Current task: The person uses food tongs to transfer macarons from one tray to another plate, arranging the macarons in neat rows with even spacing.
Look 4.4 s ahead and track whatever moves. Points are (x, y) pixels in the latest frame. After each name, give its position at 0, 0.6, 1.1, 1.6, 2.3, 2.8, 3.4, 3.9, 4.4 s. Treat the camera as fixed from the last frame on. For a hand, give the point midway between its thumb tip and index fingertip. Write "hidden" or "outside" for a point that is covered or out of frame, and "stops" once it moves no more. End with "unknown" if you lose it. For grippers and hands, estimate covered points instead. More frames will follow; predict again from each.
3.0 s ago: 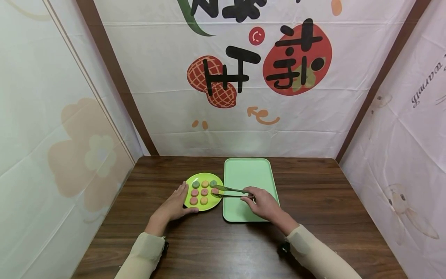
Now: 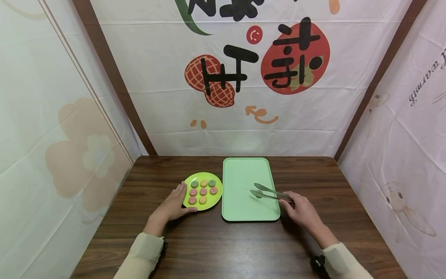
metal food tongs: (270, 194) (273, 195) (272, 194) (270, 194) (264, 193) (259, 191) (253, 189) (247, 189) (241, 190)
green macaron: (259, 195) (259, 195) (258, 194) (257, 193) (249, 192) (244, 190) (238, 189) (233, 188) (227, 189)
right hand: (271, 199) (274, 201) (274, 200) (272, 200) (264, 196) (259, 195) (254, 194) (248, 193) (242, 194)

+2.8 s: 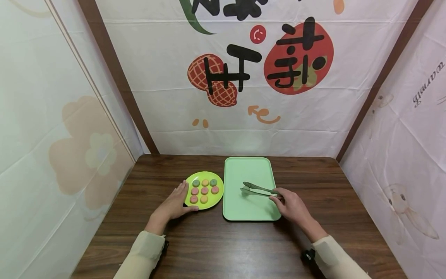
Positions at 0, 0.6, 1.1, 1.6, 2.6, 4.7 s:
metal food tongs: (261, 191) (255, 189) (248, 188) (243, 189) (232, 194) (228, 193)
green macaron: (246, 190) (240, 188) (234, 188) (228, 189) (217, 194) (213, 197)
right hand: (261, 195) (255, 194) (250, 193) (244, 193) (232, 196) (227, 195)

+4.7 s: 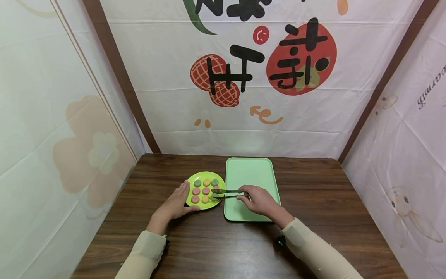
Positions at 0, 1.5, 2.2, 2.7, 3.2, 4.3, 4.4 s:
metal food tongs: (229, 194) (248, 188) (261, 187) (270, 186) (282, 187) (295, 185) (295, 185)
right hand: (229, 195) (249, 192) (261, 192) (272, 192) (282, 193) (294, 190) (294, 190)

